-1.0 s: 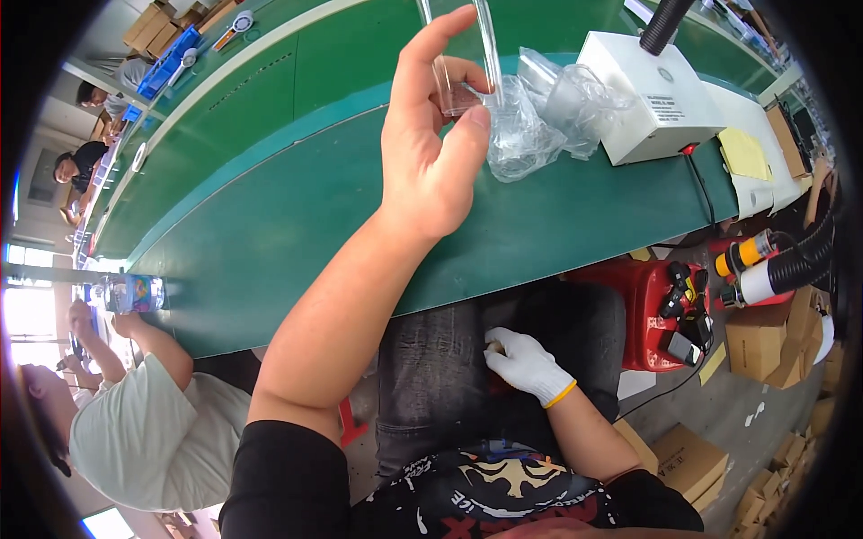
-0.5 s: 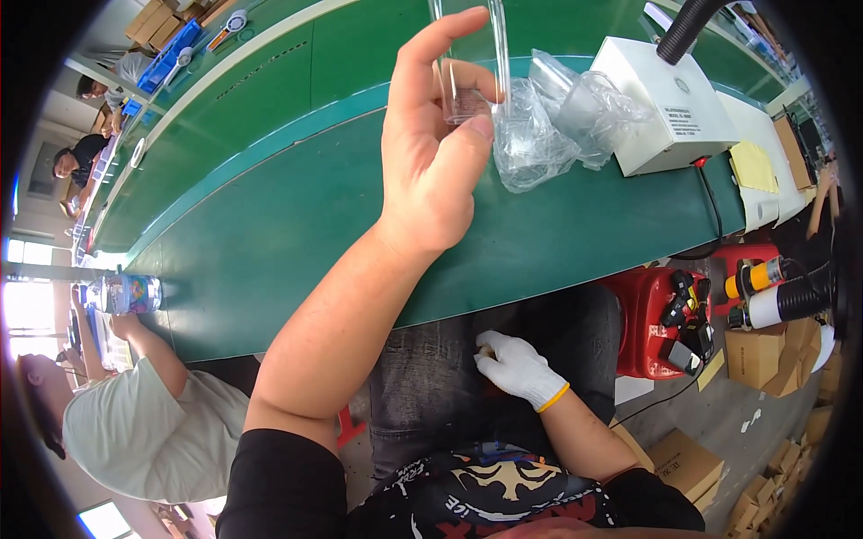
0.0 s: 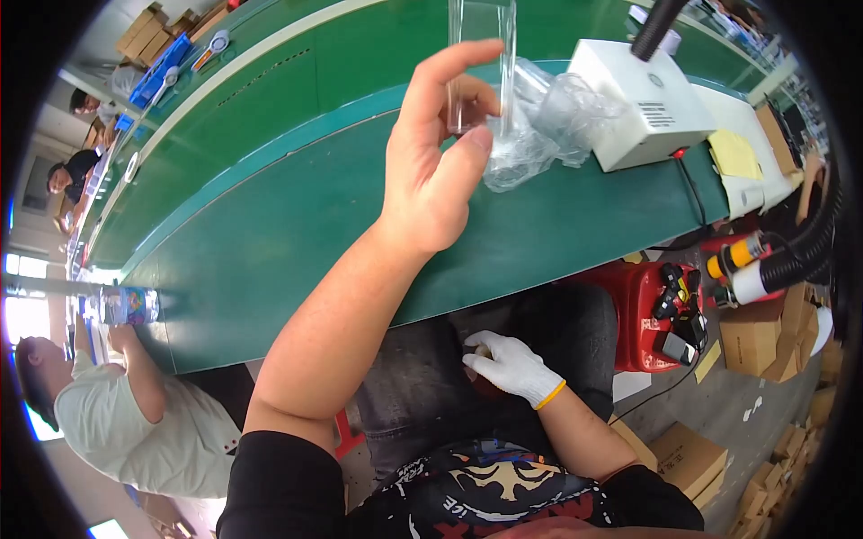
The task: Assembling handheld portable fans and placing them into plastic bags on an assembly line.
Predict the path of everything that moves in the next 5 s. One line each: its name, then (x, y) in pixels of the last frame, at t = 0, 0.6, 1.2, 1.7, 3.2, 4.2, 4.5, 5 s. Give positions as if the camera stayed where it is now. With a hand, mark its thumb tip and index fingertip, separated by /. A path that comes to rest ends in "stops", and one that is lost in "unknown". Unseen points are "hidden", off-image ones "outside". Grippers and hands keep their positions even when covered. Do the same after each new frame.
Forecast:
clear rigid plastic cover: (481, 67) (497, 79) (504, 102) (481, 99) (541, 130) stops
small clear plastic bag: (518, 148) (518, 148) (518, 148) (520, 127) (518, 166) (483, 88) (415, 87) (388, 65)
left hand: (488, 138)/(482, 47) (457, 106)/(429, 67) (469, 122)/(452, 93) (502, 143)/(511, 104) (488, 150)/(511, 101) (434, 88)/(448, 59) (380, 84)/(389, 59) (356, 82)/(355, 68)
right hand: (470, 358)/(474, 345) (465, 341)/(470, 332) (458, 349)/(462, 339) (461, 348)/(467, 335) (464, 346)/(469, 334) (470, 347)/(472, 337) (460, 350)/(467, 339) (456, 354)/(462, 342)

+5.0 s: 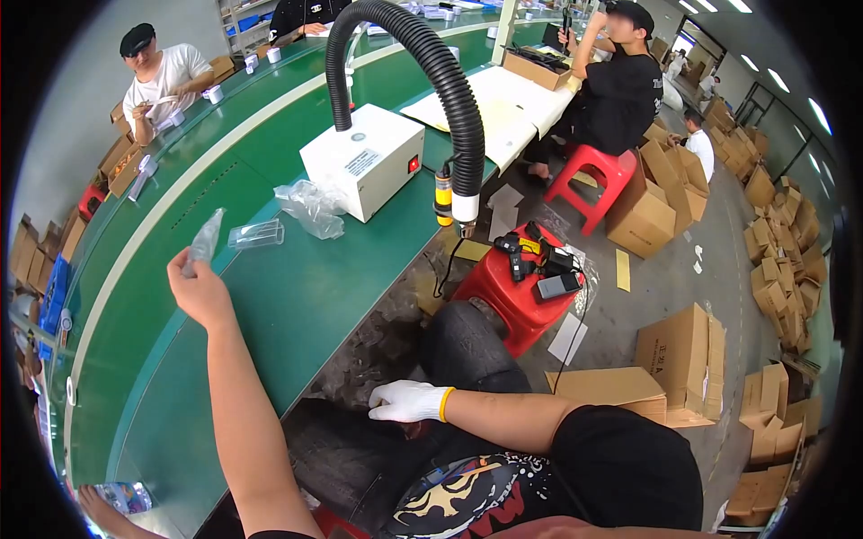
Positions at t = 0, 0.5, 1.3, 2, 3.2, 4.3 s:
small clear plastic bag: (205, 240) (241, 232) (256, 234) (272, 236) stops
left hand: (192, 261)/(187, 251) (218, 249)/(218, 242) (225, 246)/(227, 241) (270, 265)/(267, 250) (281, 270)/(270, 255) unknown
right hand: (374, 415)/(377, 406) (373, 414)/(377, 406) (374, 414)/(378, 404) (377, 414)/(380, 403) (382, 384)/(399, 392) (388, 414)/(400, 402)

